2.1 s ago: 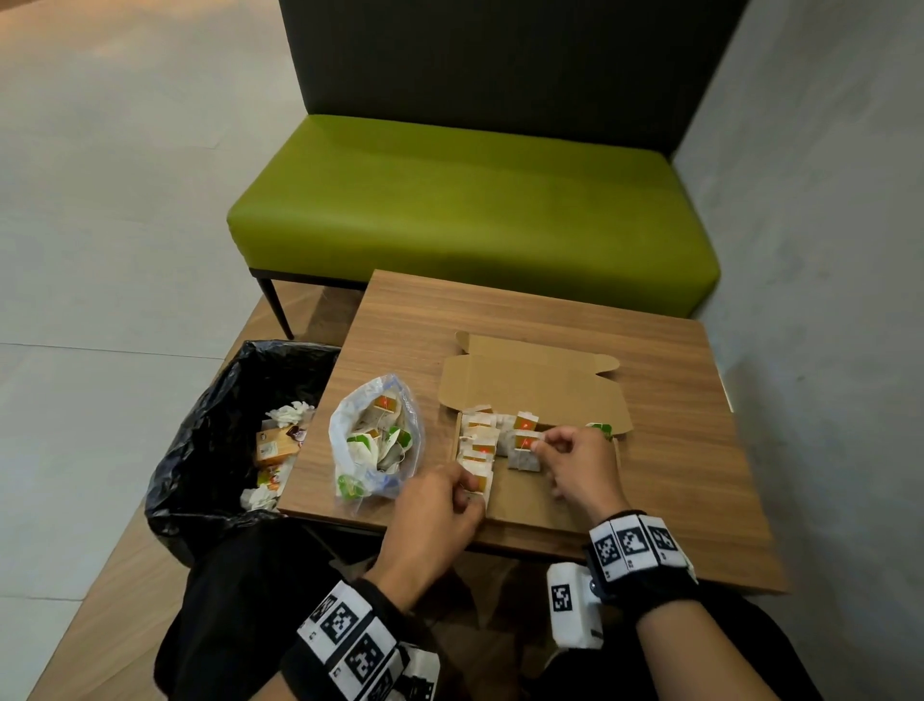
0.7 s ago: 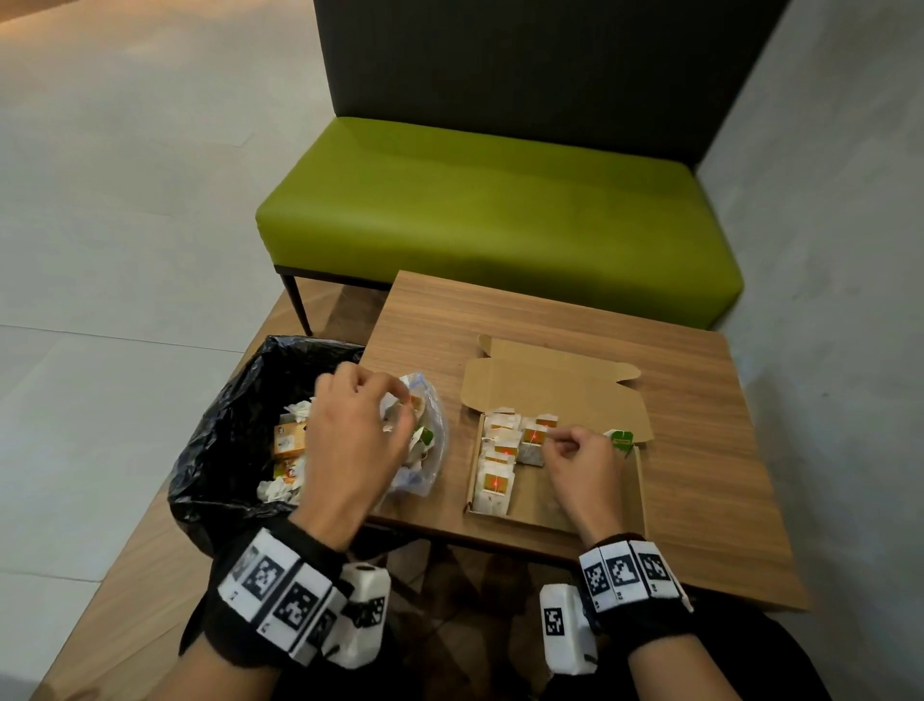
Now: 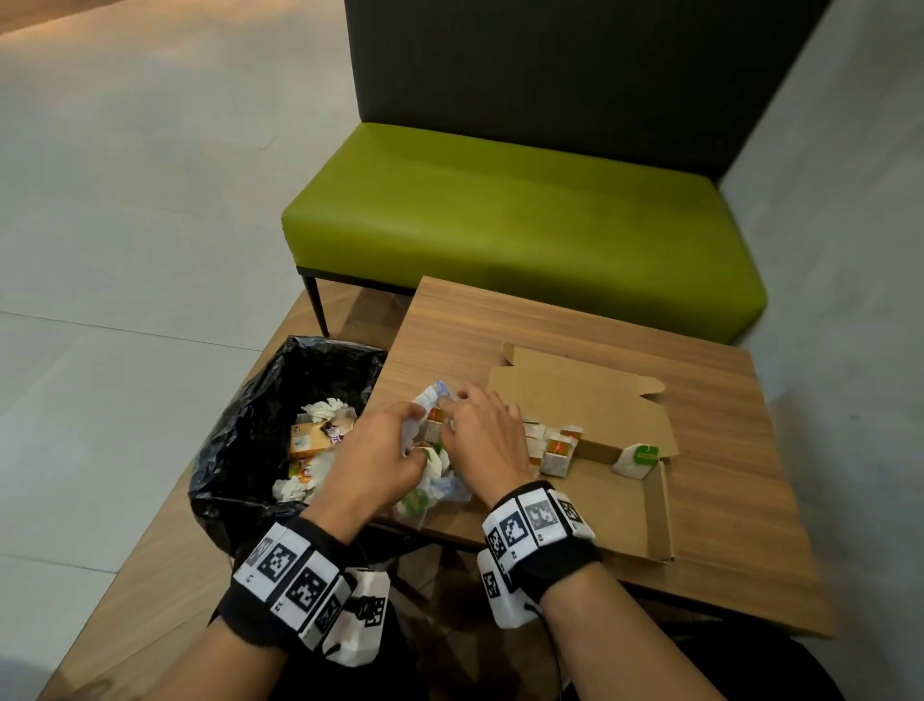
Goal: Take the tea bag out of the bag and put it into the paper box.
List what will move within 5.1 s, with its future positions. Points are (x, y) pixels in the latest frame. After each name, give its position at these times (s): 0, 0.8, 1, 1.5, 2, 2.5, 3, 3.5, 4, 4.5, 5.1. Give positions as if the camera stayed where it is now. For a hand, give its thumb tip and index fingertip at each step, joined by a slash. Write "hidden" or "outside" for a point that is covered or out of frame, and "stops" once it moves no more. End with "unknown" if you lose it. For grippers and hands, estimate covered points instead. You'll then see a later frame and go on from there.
clear plastic bag of tea bags: (429, 455) (430, 445) (436, 438) (438, 431) (433, 432) (423, 445) (420, 443) (427, 438) (438, 416) (424, 424) (424, 424)
open brown cardboard box: (585, 451) (585, 451) (585, 451) (585, 451) (585, 451) (585, 451) (585, 451) (585, 451) (585, 451) (585, 451) (601, 441)
tea bag with orange tag: hidden (435, 419) (485, 419) (561, 464) stops
tea bag with orange tag: hidden hidden hidden hidden hidden hidden hidden (442, 414) (544, 435) (586, 481) (631, 470)
left hand: (416, 449)/(423, 406) (427, 448)/(412, 400) (429, 440)/(414, 394) (439, 448)/(421, 407) (435, 451)/(411, 406) (433, 470)/(409, 411) (433, 472)/(412, 405) (432, 455)/(398, 392) (459, 437)/(439, 390) (541, 473)/(552, 461) (544, 466)/(543, 455)
right hand: (449, 418)/(436, 393) (444, 423)/(445, 427) (493, 412)/(493, 406) (567, 453)/(562, 444) (568, 441)/(569, 431) (435, 425)/(430, 410) (445, 415)/(442, 409) (452, 412)/(453, 414) (546, 438)/(550, 440) (562, 471)/(563, 462) (605, 477)/(601, 473)

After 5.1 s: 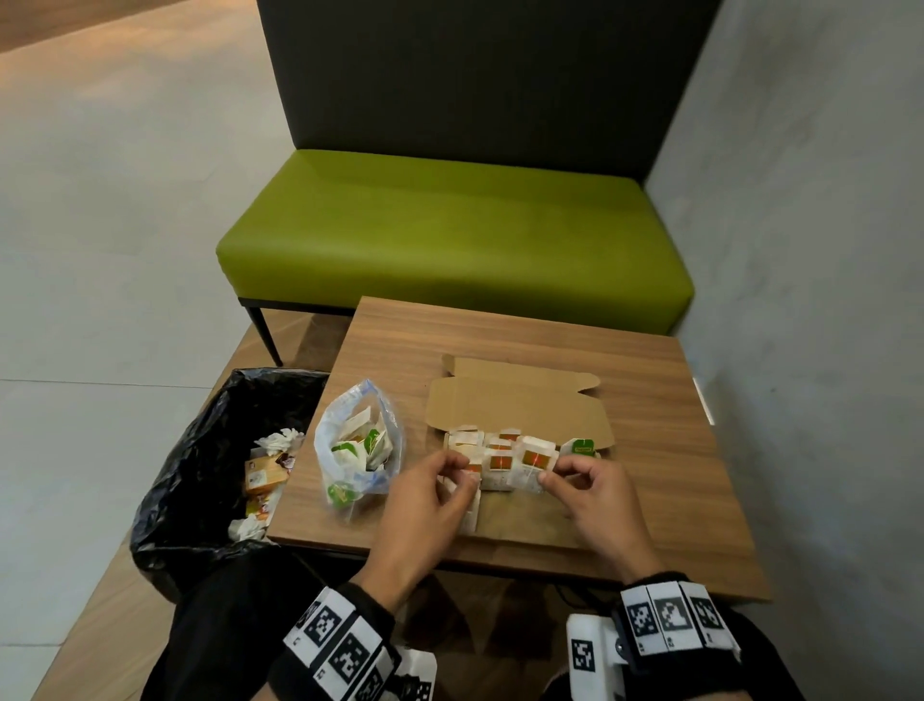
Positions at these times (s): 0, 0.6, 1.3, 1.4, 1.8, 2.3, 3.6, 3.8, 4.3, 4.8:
clear plastic bag of tea bags: (358, 444) (358, 444) (358, 444) (358, 444) (358, 444) (358, 444) (361, 451) (360, 452) (355, 468) (355, 475)
open brown cardboard box: (521, 441) (522, 444) (520, 442) (522, 442) (527, 440) (528, 423) (531, 406) stops
tea bag with orange tag: (533, 465) (495, 483) (494, 480) (494, 479) (496, 475) (508, 435) stops
left hand: (476, 471)/(475, 461) (467, 503)/(469, 503) (466, 504)/(469, 504) (470, 512)/(470, 506) (469, 517)/(474, 507) (485, 499)/(490, 491) (333, 429)/(343, 403) (324, 430)/(345, 408) (341, 470)/(348, 427) (356, 490)/(361, 431)
right hand: (539, 475)/(535, 471) (504, 480)/(510, 475) (478, 482)/(515, 496) (479, 484)/(514, 496) (497, 478)/(514, 483) (546, 505)/(537, 489) (512, 460)/(509, 445) (428, 446)/(432, 439) (404, 447)/(406, 436) (379, 486)/(363, 472)

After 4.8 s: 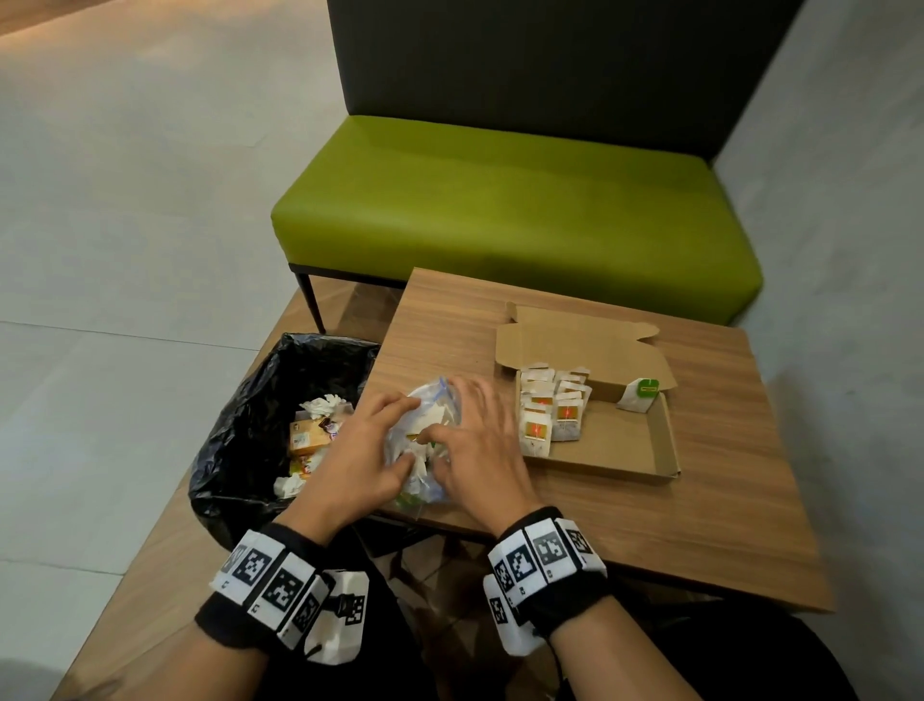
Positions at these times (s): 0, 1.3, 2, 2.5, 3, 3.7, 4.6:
tea bag with orange tag: hidden (513, 406) (542, 454) (587, 421) (569, 438) (554, 453) (593, 417)
tea bag with orange tag: hidden (488, 415) (496, 452) (516, 460) (536, 504) stops
left hand: (413, 459)/(419, 401) (492, 414)/(495, 404) (495, 442)/(502, 420) (514, 451)/(526, 436) (546, 449)/(547, 435) (550, 441)/(562, 453) (552, 458)/(544, 436)
right hand: (435, 457)/(419, 442) (516, 416)/(506, 409) (562, 456)/(555, 445) (604, 434)/(601, 417) (585, 447)/(586, 432) (569, 432)/(569, 422) (604, 420)/(604, 418)

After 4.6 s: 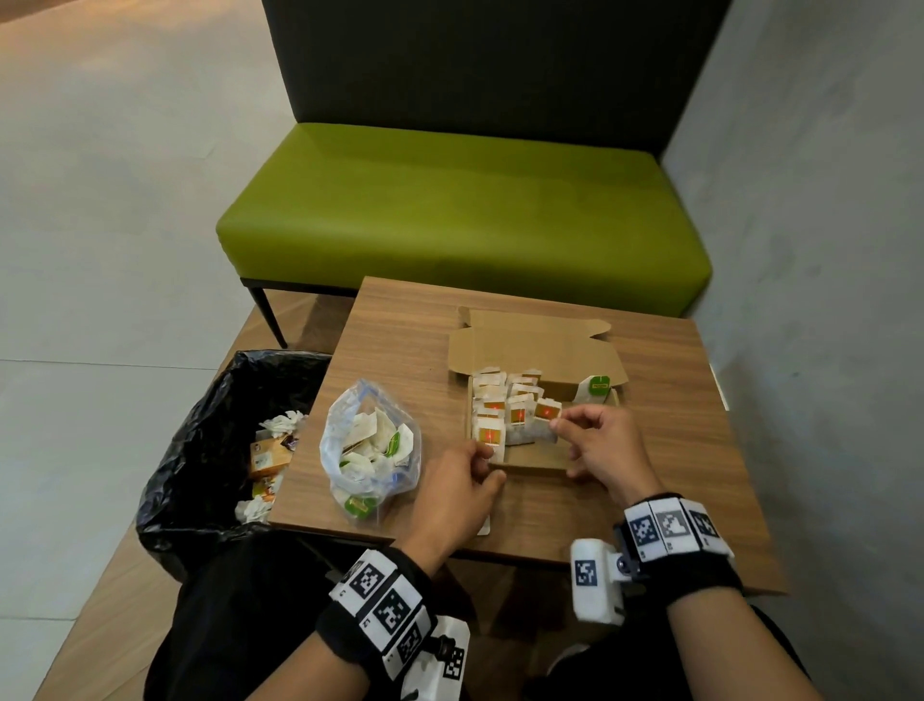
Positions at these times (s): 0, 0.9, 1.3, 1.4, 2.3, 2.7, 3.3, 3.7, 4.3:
tea bag with orange tag: (544, 419) (521, 427) stops
tea bag with orange tag: (484, 522) (484, 522) (469, 515) (467, 518) (499, 550) (480, 546) (461, 550) (473, 568) (477, 561)
left hand: (503, 464)/(495, 442) (461, 481)/(468, 458) (441, 527)/(458, 510) (442, 526)/(459, 509) (482, 503)/(491, 505) (460, 500)/(465, 507) (444, 501)/(468, 501) (455, 512)/(472, 500) (457, 511)/(488, 515)
right hand: (554, 421)/(554, 419) (534, 416)/(538, 411) (468, 558)/(457, 512) (474, 547)/(458, 513) (493, 581)/(486, 512) (471, 594)/(467, 590) (514, 531)/(498, 509) (496, 532)/(491, 514) (485, 513)/(493, 515)

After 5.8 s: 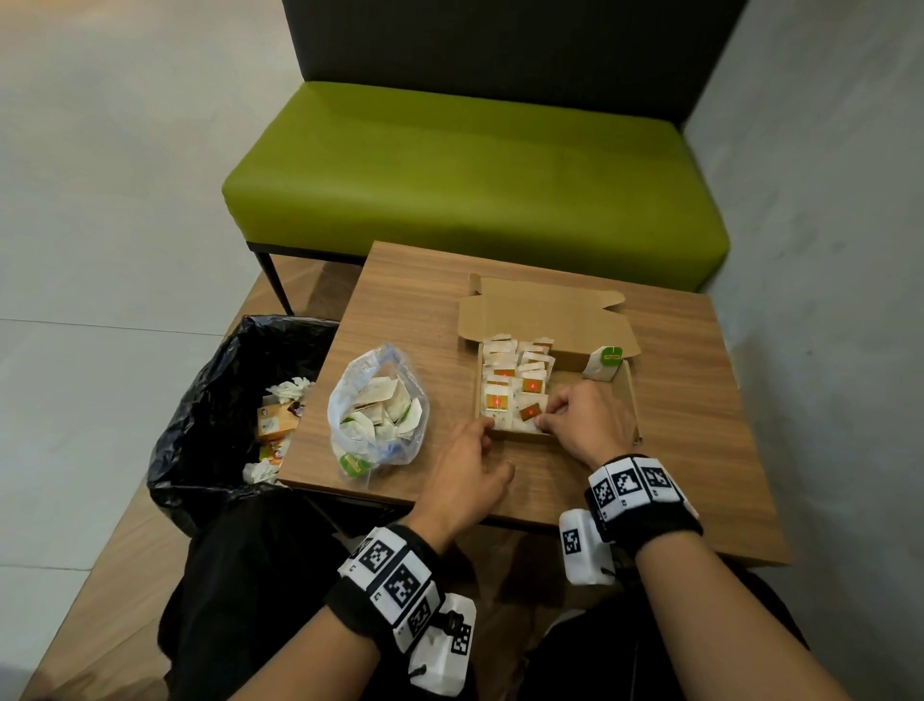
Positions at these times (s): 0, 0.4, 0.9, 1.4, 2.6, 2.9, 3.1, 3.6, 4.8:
clear plastic bag of tea bags: (377, 412) (377, 412) (377, 412) (399, 407) (388, 422) (390, 419) (400, 416) (421, 420) (396, 414)
tea bag with orange tag: hidden hidden hidden hidden hidden hidden hidden (489, 417) (457, 427)
left hand: (513, 457)/(492, 410) (510, 457)/(493, 409) (507, 462)/(493, 408) (395, 390)/(393, 373) (387, 445)/(382, 393) (395, 436)/(373, 380) (399, 422)/(373, 370) (441, 397)/(441, 369) (456, 411)/(463, 419)
right hand: (534, 419)/(547, 419) (526, 421)/(549, 416) (527, 419)/(549, 418) (489, 391)/(494, 392) (395, 412)/(404, 405) (404, 415)/(412, 423) (419, 395)/(421, 399) (502, 404)/(488, 413) (494, 480)/(487, 467)

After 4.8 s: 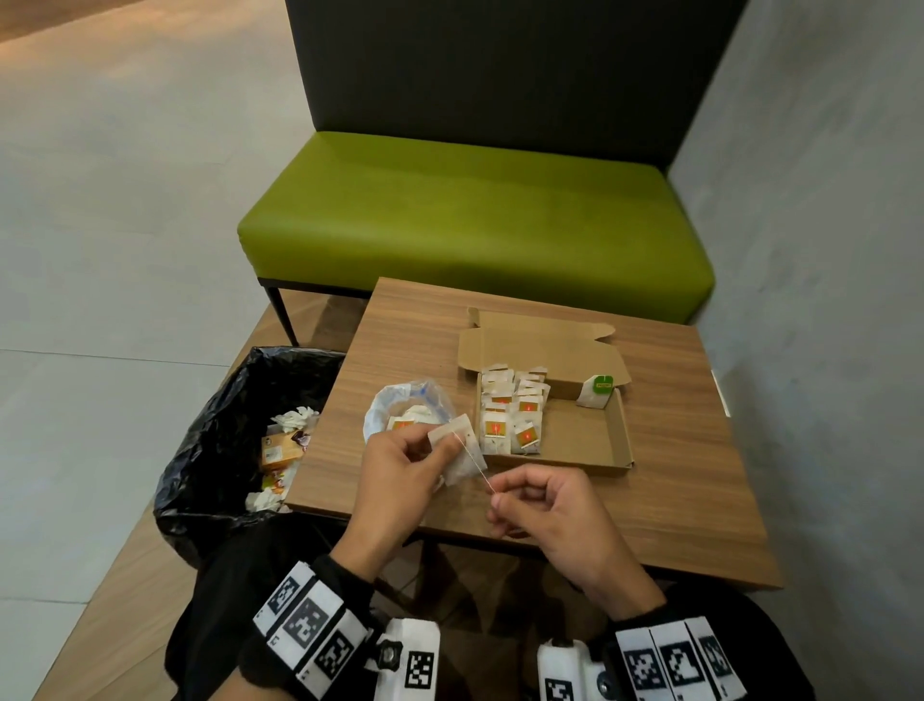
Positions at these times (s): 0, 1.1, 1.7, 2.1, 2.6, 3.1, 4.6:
tea bag with orange tag: (458, 449) (478, 449) (489, 499) (484, 495) (482, 504) (503, 477) (528, 434)
left hand: (457, 435)/(463, 442) (474, 435)/(488, 432) (492, 476)/(498, 464) (485, 472)/(484, 482) (481, 469)/(496, 484) (498, 470)/(506, 456) (518, 514)/(508, 450)
right hand: (493, 501)/(486, 488) (471, 515)/(460, 511) (506, 465)/(500, 450) (504, 467)/(500, 454) (491, 487)/(495, 468) (510, 475)/(507, 468) (529, 439)/(547, 424)

